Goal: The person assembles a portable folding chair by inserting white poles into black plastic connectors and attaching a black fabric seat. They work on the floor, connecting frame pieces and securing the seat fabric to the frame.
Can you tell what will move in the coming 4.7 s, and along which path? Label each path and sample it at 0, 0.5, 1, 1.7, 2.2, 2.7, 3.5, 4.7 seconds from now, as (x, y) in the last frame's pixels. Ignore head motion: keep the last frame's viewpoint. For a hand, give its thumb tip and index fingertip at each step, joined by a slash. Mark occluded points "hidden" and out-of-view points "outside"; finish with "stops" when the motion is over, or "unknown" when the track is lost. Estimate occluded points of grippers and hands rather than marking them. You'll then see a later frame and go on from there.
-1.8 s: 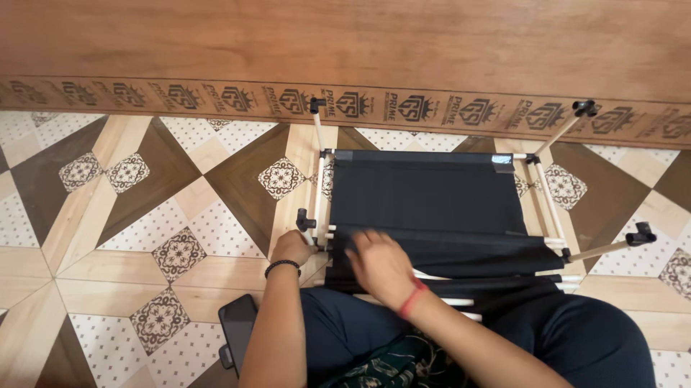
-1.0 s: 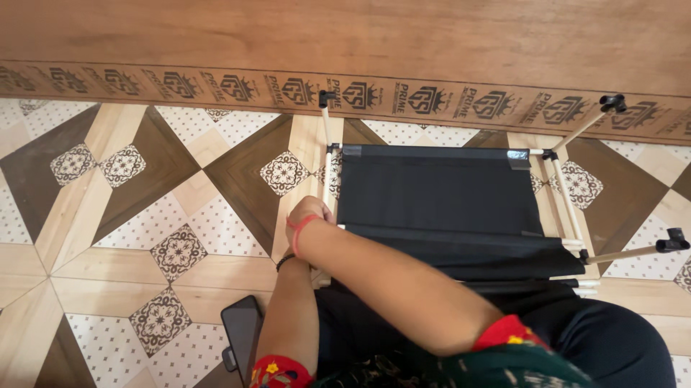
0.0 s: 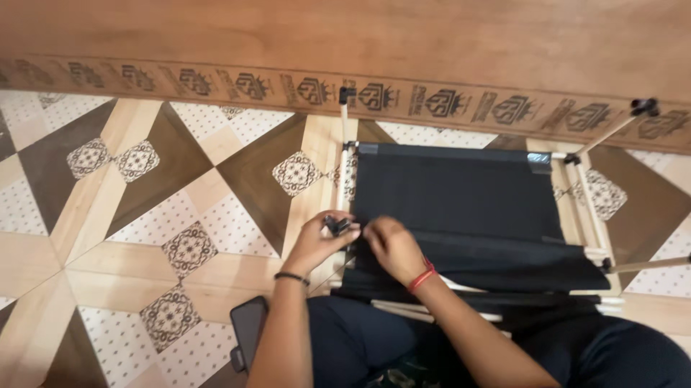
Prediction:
white pole with black connector: (341, 234) (340, 228) (328, 225) (341, 226) (339, 229) (342, 224) (334, 225) (314, 217)
left hand: (355, 235)/(346, 224) (355, 202)/(350, 225) (321, 194)/(335, 210) (340, 198)/(343, 209) (359, 215)/(348, 231) (351, 201)/(351, 217) (341, 195)/(344, 214) (307, 188)/(315, 203)
right hand: (367, 233)/(369, 227) (353, 248)/(353, 243) (346, 246)/(346, 240) (354, 243)/(353, 238) (345, 247)/(346, 239) (352, 245)/(353, 240) (351, 248)/(349, 241) (354, 253)/(352, 241)

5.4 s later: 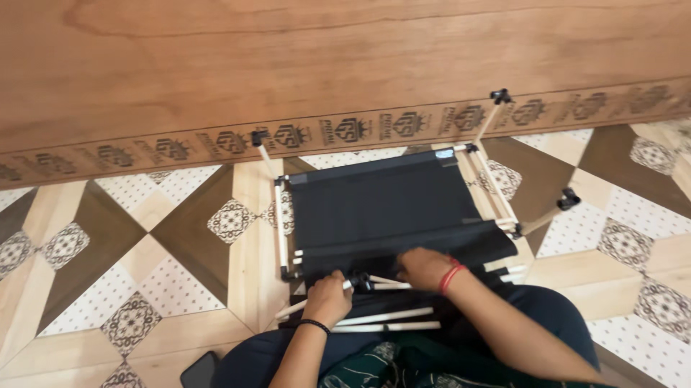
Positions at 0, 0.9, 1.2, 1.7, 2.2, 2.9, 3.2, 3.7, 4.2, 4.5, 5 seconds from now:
white pole with black connector: (318, 295) (343, 293) stops
left hand: (349, 289)/(339, 284) (394, 248)/(392, 248) (433, 246)/(436, 226) stops
right hand: (399, 276)/(402, 268) (536, 235)/(537, 230) (536, 234)/(540, 231) (532, 233)/(532, 230) (542, 231)/(545, 231) (534, 232)/(535, 232) (536, 230)/(537, 228) (535, 232)/(537, 229) (526, 234)/(527, 232) (525, 239)/(526, 234) (532, 232)/(536, 228)

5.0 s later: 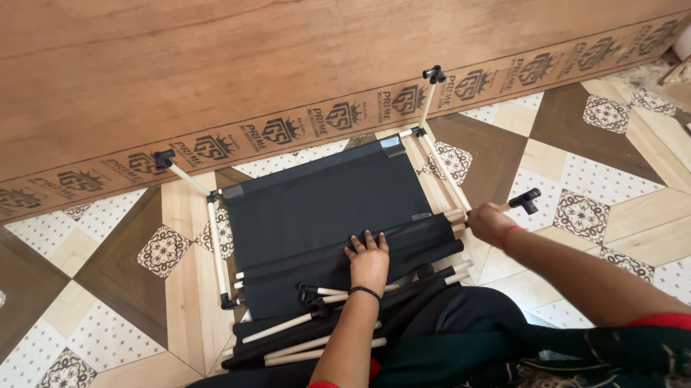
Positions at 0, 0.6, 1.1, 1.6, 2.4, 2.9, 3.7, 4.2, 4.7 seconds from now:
white pole with black connector: (501, 209) (501, 204) (499, 196) (390, 262) (325, 308) stops
white pole with black connector: (429, 100) (429, 100) (429, 100) (429, 100) (429, 100) (429, 100) (441, 108) (446, 111) (446, 113)
left hand: (375, 255)/(379, 232) (376, 257)/(380, 233) (375, 255)/(379, 233) (322, 247)/(324, 239) (282, 274)/(282, 269) (361, 263)/(347, 238) (379, 260)/(376, 242) (384, 266)/(377, 241) (388, 271)/(379, 246)
right hand: (485, 225)/(488, 219) (482, 226)/(483, 223) (487, 220)/(490, 218) (373, 284)/(361, 273) (320, 319)/(313, 310) (389, 217)/(388, 212) (442, 134)/(452, 127) (440, 135)/(445, 130) (447, 140)/(452, 138)

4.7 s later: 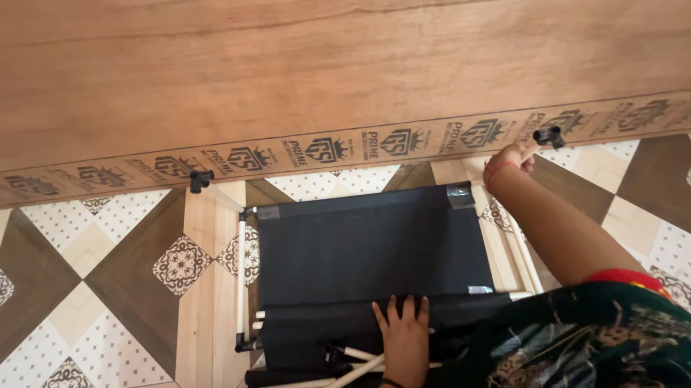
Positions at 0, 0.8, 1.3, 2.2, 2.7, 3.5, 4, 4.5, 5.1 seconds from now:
black fabric shelf with white pole frame: (370, 252) (370, 252) (370, 252) (370, 252) (370, 252) (374, 253) (363, 291) (352, 296) (352, 305)
white pole with black connector: (526, 155) (526, 154) (530, 156) (530, 151) (533, 154) (657, 208) (676, 308) (685, 360) (650, 315)
left hand: (430, 333)/(423, 301) (436, 326)/(428, 296) (435, 327)/(428, 296) (434, 325)/(428, 296) (434, 328)/(427, 297) (495, 275)/(484, 243) (565, 242)/(560, 240) (603, 277)/(581, 257) (597, 254)/(583, 247)
right hand: (516, 181)/(521, 179) (507, 174)/(512, 174) (510, 176)/(511, 176) (506, 177)/(509, 177) (508, 177)/(513, 178) (579, 176)/(578, 176) (633, 270)/(642, 269) (636, 279)/(606, 290) (620, 276)/(622, 283)

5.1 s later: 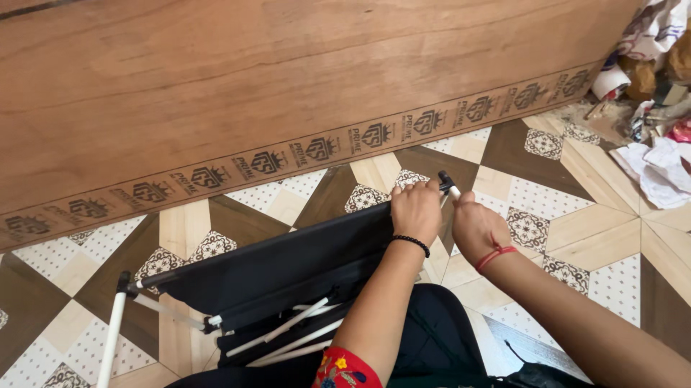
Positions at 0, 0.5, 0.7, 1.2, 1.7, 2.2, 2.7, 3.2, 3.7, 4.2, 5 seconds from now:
black fabric shelf with white pole frame: (286, 267) (286, 260) (289, 260) (290, 255) (289, 254) (283, 257) (288, 260) (312, 252) (302, 255) (289, 270) (300, 257)
white pole with black connector: (477, 226) (479, 232) (481, 235) (477, 232) (474, 236) (460, 265) (435, 285) (306, 326) (246, 362) stops
white pole with black connector: (111, 339) (111, 339) (111, 339) (111, 339) (111, 339) (111, 339) (111, 339) (111, 339) (111, 339) (111, 339) (130, 357)
left hand: (440, 193)/(433, 191) (437, 191)/(433, 192) (437, 193)/(434, 192) (437, 192)/(435, 192) (433, 192)/(431, 192) (427, 191)/(424, 192) (416, 211)/(398, 191) (254, 256)/(229, 247) (223, 278)/(208, 252) (122, 377)/(97, 360) outside
right hand: (463, 208)/(469, 214) (463, 192)/(456, 209) (461, 192)/(460, 212) (454, 203)/(469, 214) (458, 192)/(456, 209) (434, 242)/(448, 248) (392, 267)/(398, 263) (311, 329)/(303, 319) (274, 329)/(273, 324) (230, 266)/(224, 254) (117, 345)/(105, 356)

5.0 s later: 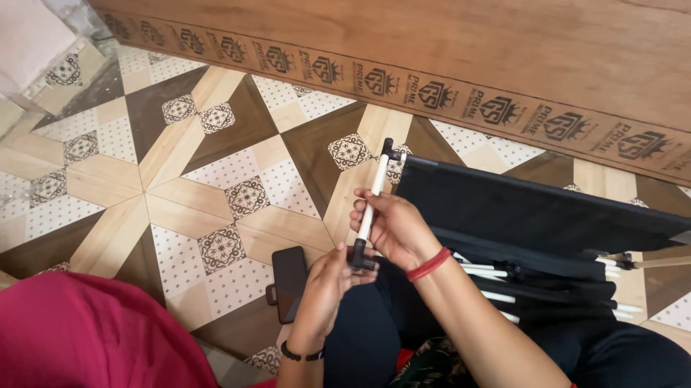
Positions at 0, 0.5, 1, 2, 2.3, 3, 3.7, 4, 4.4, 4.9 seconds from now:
black fabric shelf with white pole frame: (518, 216) (518, 218) (513, 215) (547, 226) (545, 228) (543, 224) (543, 224) (543, 224) (543, 228) (548, 229)
white pole with black connector: (371, 207) (376, 211) (371, 212) (367, 224) (361, 218) (365, 218) (362, 217) (353, 223) (361, 247) (435, 269)
left hand: (339, 243)/(367, 255) (366, 248)/(373, 271) (361, 250)/(371, 273) (374, 189)/(371, 211) (380, 203)/(363, 208) (372, 194)/(376, 210) (372, 204)/(363, 218) (355, 200)/(362, 224) (356, 224)/(372, 241) (447, 275)/(441, 265)
right hand: (370, 192)/(356, 194) (370, 177)/(377, 205) (372, 182)/(362, 202) (419, 184)/(446, 186) (416, 181)/(445, 185) (417, 179)/(446, 181) (416, 179)/(444, 181) (415, 178)/(442, 180) (417, 173)/(445, 178) (418, 172)/(446, 176)

